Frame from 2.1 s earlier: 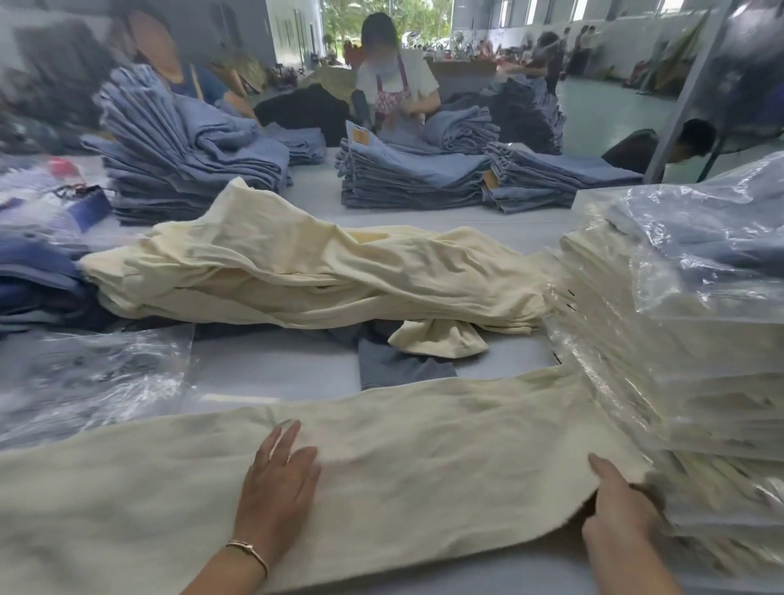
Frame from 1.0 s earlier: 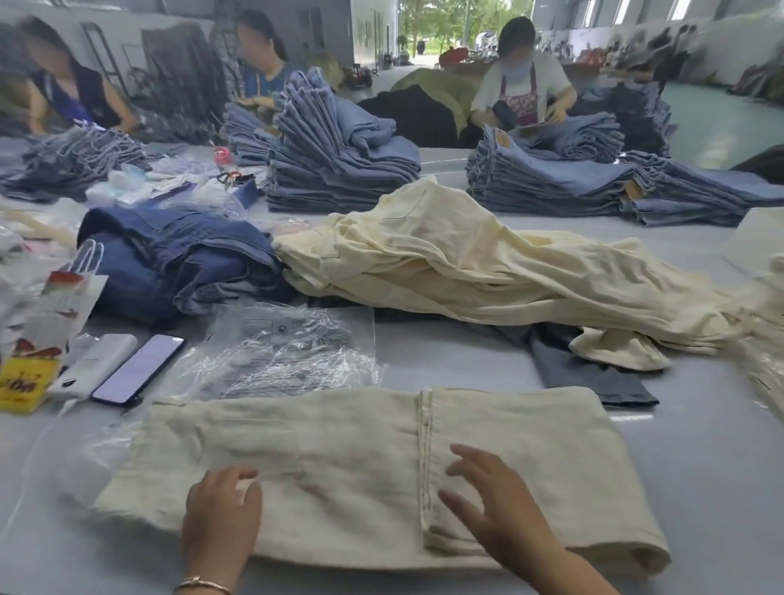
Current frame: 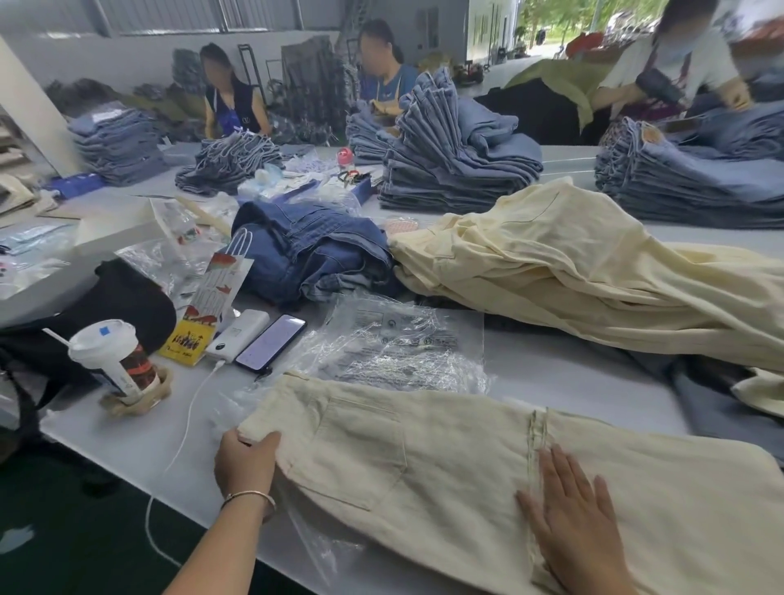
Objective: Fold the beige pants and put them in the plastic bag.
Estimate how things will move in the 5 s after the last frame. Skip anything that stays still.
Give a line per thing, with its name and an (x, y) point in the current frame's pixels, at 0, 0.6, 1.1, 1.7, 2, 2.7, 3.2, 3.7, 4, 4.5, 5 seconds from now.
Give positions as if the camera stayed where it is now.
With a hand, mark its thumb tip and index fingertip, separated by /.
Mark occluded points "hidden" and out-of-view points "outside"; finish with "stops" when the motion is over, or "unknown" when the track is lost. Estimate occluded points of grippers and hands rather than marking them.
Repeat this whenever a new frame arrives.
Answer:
beige pants: (490, 481) (527, 494) (662, 526) (698, 528) (669, 524) (653, 501) (648, 504) (632, 438) (643, 446) (635, 472) (620, 469)
left hand: (278, 432)/(253, 434) (298, 380)/(279, 389) (504, 361)/(497, 332) (568, 412)/(560, 387) (551, 414)/(547, 408) (527, 348)/(524, 353) (537, 392)/(531, 397) (541, 349)/(529, 322) (561, 392)/(498, 358) (504, 407)/(481, 376) (531, 405)/(510, 366)
right hand: (522, 479)/(548, 437) (526, 493)/(546, 444) (614, 423)/(576, 423) outside outside outside outside (741, 435)/outside (738, 455)/(723, 468) (776, 488)/(762, 455) (620, 439)/(625, 398)

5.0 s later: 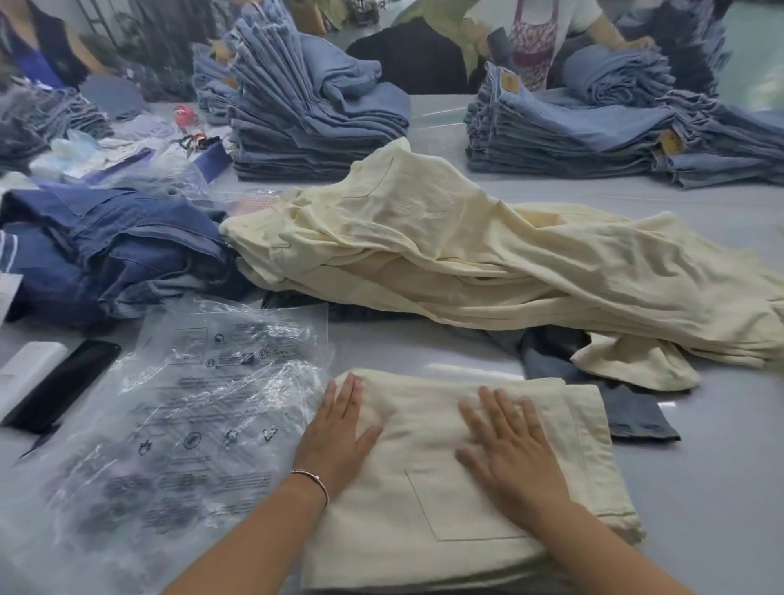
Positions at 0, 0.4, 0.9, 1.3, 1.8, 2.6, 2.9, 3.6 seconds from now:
beige pants: (459, 478) (460, 476) (472, 468) (466, 468) (465, 481) (479, 496) (482, 506) (505, 481)
clear plastic bag: (190, 423) (190, 423) (190, 423) (190, 423) (190, 423) (190, 423) (190, 423) (196, 440)
left hand: (377, 416)/(356, 373) (319, 388)/(322, 385) (344, 351)/(351, 354) (327, 329)/(333, 323) (353, 416)/(346, 373) (389, 553)/(384, 472) (251, 535)/(260, 528) (192, 574)/(184, 578)
right hand: (461, 443)/(469, 393) (460, 443)/(461, 399) (373, 546)/(344, 520) (354, 566)/(344, 519) (414, 481)/(400, 425) (455, 560)/(434, 440) (471, 560)/(428, 457) (488, 496)/(469, 444)

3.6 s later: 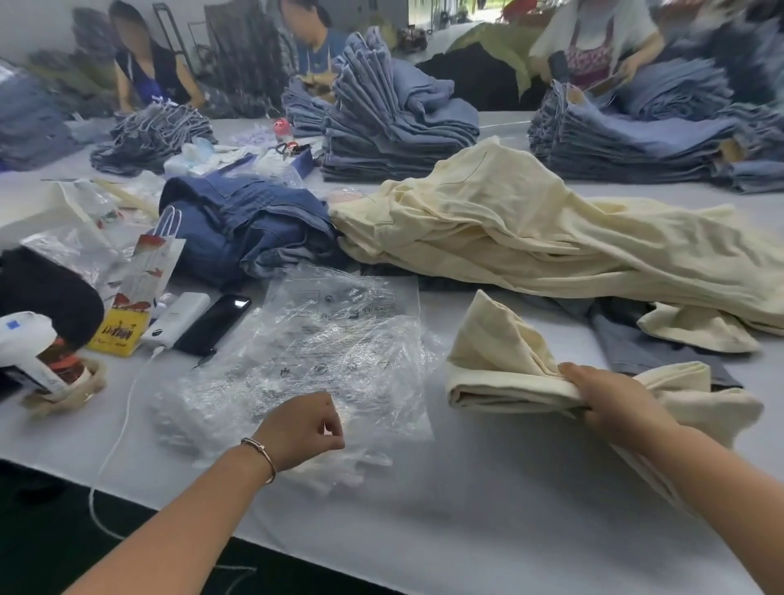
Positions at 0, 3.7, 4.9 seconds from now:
beige pants: (588, 393) (657, 374) (530, 375)
clear plastic bag: (318, 368) (622, 319) (524, 381)
left hand: (346, 439)/(341, 441) (574, 443)/(581, 484) (497, 465)/(454, 382)
right hand: (573, 404)/(555, 368) (726, 274)/(635, 308) (587, 393)/(597, 371)

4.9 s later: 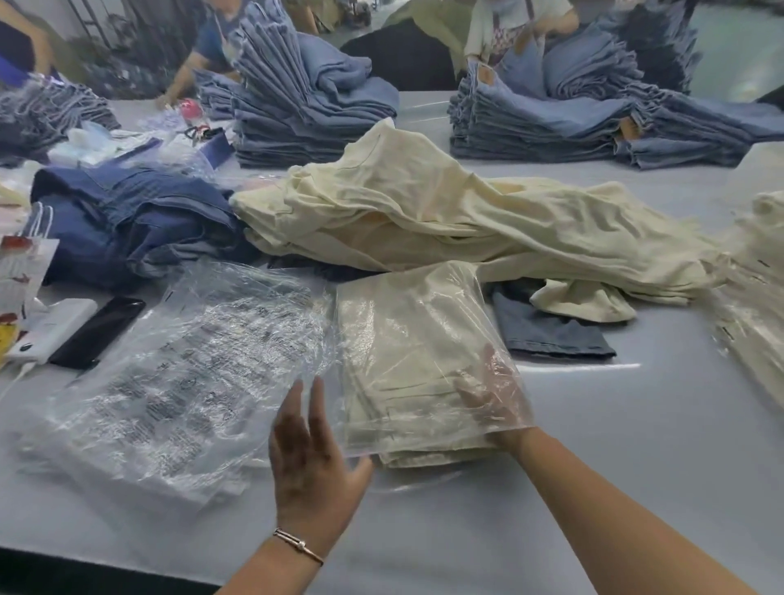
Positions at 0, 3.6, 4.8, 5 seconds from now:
beige pants: (419, 362) (431, 346) (432, 363) (430, 367)
clear plastic bag: (426, 366) (435, 335) (435, 374) (435, 376)
left hand: (373, 458)/(323, 380) (427, 398)/(434, 381) (338, 472)/(325, 447) (342, 474)/(333, 462)
right hand: (468, 375)/(483, 353) (450, 406)/(445, 381) (560, 460)/(558, 456) (571, 473)/(561, 462)

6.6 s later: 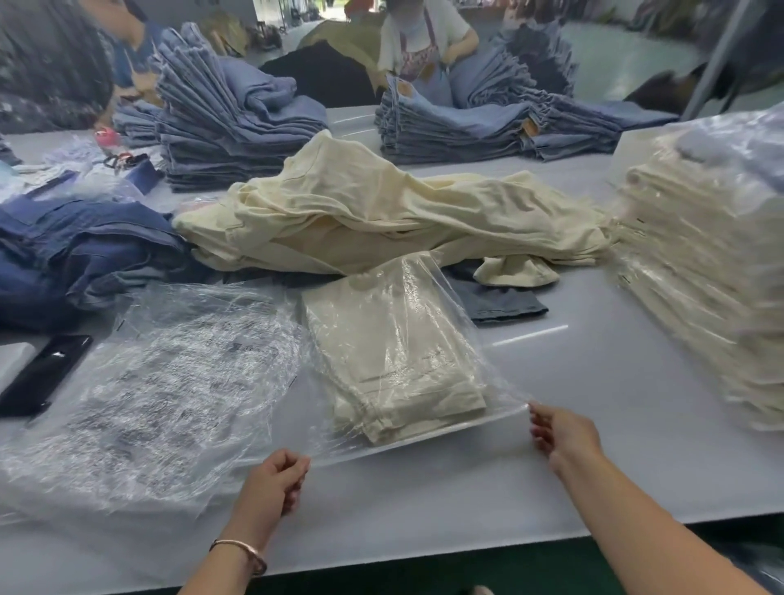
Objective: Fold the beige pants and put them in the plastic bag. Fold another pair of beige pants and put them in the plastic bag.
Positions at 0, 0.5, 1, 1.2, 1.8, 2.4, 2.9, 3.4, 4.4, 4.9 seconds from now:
beige pants: (392, 350) (403, 350) (620, 242) outside outside outside hidden hidden hidden hidden
clear plastic bag: (398, 358) (403, 356) (620, 244) outside outside outside hidden hidden hidden hidden
beige pants: (392, 199) (392, 199) (392, 199) (392, 199) (392, 199) (392, 199) (392, 199) (352, 169) (333, 280) (323, 344)
left hand: (307, 463)/(299, 475) (364, 389)/(354, 417) (591, 236)/(561, 247) outside/(777, 67) outside (466, 242)/(470, 246) (284, 290)/(292, 290) (248, 236)/(264, 255) unknown
right hand: (526, 410)/(531, 415) (434, 367)/(468, 361) (667, 254)/(651, 215) outside outside (537, 219)/(525, 195) (312, 213)/(319, 141) (341, 125)/(327, 120) unknown

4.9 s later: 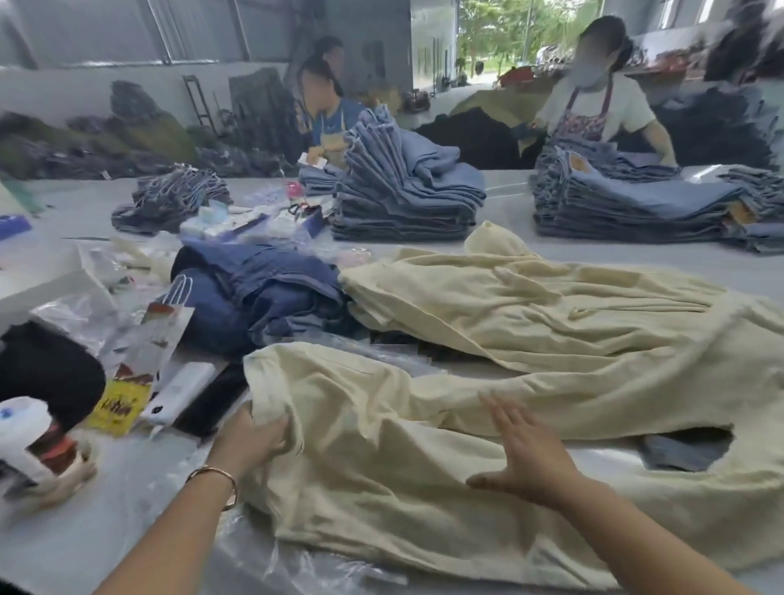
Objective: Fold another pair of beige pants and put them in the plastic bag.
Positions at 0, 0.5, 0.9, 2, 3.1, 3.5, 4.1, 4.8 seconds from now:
beige pants: (478, 454) (417, 430) (414, 443) (454, 420) (388, 409) (423, 457) (408, 473) (491, 454)
left hand: (288, 421)/(278, 413) (287, 381)/(280, 360) (248, 353)/(279, 307) (291, 417)/(282, 421) (234, 359)/(254, 364) (185, 554)/(184, 548) (341, 466)/(347, 441) (550, 488)/(536, 475)
right hand: (462, 477)/(479, 386) (440, 449)/(451, 367) (486, 450)/(500, 468) (459, 446)/(473, 446) (403, 395)/(421, 412) (373, 518)/(397, 500) outside/(396, 594) outside

